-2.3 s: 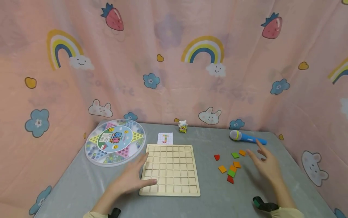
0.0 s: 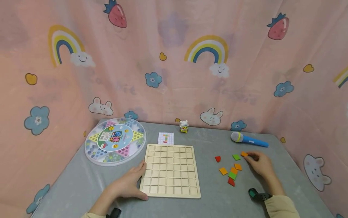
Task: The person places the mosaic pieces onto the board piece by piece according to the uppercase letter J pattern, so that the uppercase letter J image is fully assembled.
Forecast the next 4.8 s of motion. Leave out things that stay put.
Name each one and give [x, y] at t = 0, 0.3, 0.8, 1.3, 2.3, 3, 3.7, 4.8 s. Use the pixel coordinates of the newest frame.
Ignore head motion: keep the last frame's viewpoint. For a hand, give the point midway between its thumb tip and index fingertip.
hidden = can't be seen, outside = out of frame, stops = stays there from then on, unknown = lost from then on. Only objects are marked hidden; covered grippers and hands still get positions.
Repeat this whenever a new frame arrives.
orange square tile: [244, 154] [243, 154] [235, 151] [218, 148] [181, 148] [166, 148] [163, 153] [164, 154]
right hand: [250, 155] [249, 153] [240, 151] [224, 149] [187, 149] [172, 149] [170, 153] [169, 153]

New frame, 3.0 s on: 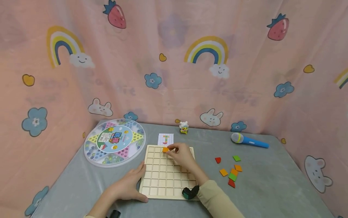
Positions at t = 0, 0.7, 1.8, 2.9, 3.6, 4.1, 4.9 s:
right hand: [172, 150] [169, 154] [169, 154] [189, 148] [231, 154] [246, 162] [243, 168]

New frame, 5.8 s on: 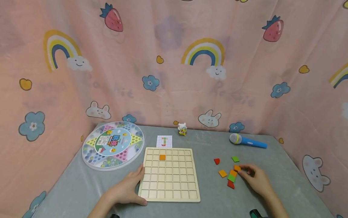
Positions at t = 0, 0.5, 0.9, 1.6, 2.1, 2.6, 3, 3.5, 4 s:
orange square tile: [237, 168] [235, 164] [225, 157] [200, 152] [187, 150] [176, 151] [173, 153] [175, 155] [175, 157]
right hand: [243, 168] [240, 163] [229, 157] [206, 152] [193, 151] [182, 151] [179, 153] [181, 155] [181, 157]

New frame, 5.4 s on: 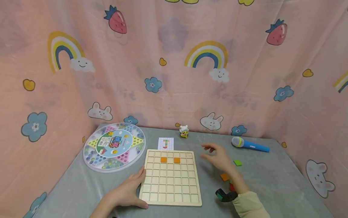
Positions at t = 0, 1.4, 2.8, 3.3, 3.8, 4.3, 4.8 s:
green square tile: [238, 163] [238, 163] [236, 162] [237, 162] [238, 158] [229, 156] [214, 154]
right hand: [206, 149] [245, 159] [242, 162] [243, 162] [242, 158] [234, 156] [219, 154]

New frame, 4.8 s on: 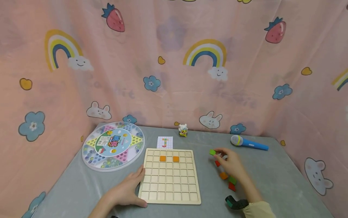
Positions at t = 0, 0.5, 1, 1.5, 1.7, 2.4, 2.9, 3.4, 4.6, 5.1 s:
green square tile: [213, 152] [191, 154] [178, 154] [170, 154] [170, 156] [169, 159] stops
right hand: [218, 153] [198, 154] [184, 155] [176, 154] [175, 155] [175, 159] [174, 158] [175, 158] [226, 155] [238, 168]

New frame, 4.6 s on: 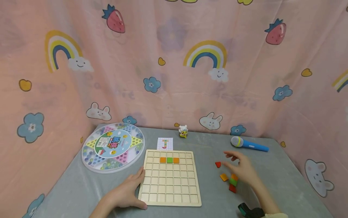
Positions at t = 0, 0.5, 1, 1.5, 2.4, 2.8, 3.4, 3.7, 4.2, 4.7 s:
orange square tile: [234, 177] [234, 177] [235, 177] [234, 177] [234, 175] [236, 168] [215, 161] [201, 159] [181, 156] [171, 159]
right hand: [226, 157] [239, 169] [239, 177] [239, 176] [239, 176] [240, 168] [220, 162] [207, 159] [187, 157] [177, 160]

